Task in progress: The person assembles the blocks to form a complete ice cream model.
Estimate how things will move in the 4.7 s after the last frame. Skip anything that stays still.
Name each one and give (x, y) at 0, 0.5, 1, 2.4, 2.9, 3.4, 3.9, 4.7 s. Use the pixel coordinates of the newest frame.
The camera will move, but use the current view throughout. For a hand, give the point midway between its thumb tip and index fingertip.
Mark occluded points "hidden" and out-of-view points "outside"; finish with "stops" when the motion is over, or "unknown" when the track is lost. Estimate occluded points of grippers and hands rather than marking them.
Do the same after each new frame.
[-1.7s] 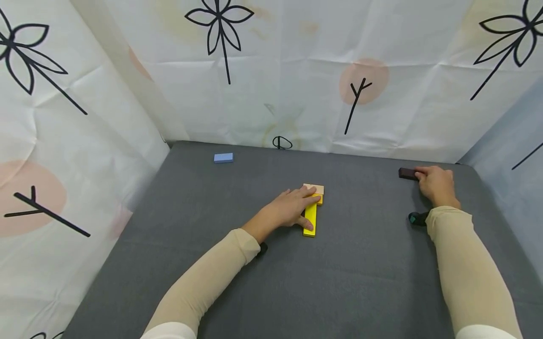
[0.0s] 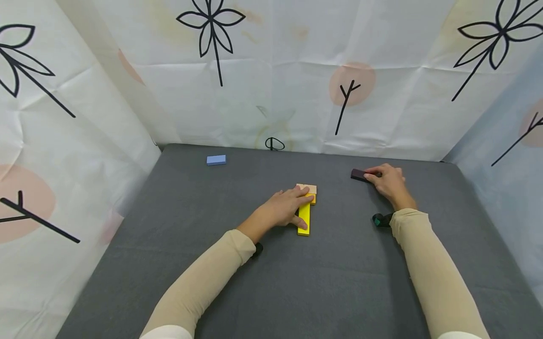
dark purple block: (361, 175) (347, 176) (336, 178) (320, 182) (313, 181) (308, 180) stops
right hand: (366, 174) (353, 175) (342, 176) (324, 180) (318, 180) (313, 179) stops

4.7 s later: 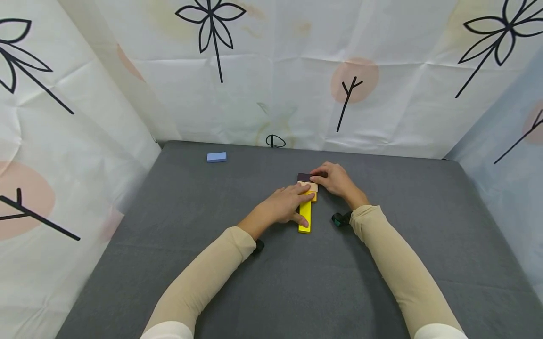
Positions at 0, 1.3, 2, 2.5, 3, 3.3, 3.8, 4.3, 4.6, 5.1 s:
left hand: (312, 210) (290, 175) (254, 155) (224, 149) (207, 152) (203, 153) (205, 153) (207, 154) (209, 155) (216, 156)
right hand: (311, 177) (309, 189) unknown

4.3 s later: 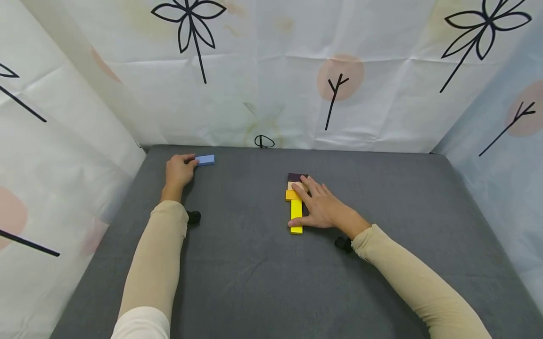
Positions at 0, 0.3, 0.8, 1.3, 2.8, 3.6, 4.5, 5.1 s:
light blue block: (204, 160) (207, 160) (214, 161) (222, 163) (252, 167) (267, 168) (281, 170) (285, 169)
left hand: (193, 157) (195, 157) (203, 158) (211, 160) (243, 165) (259, 165) (272, 166) (277, 166)

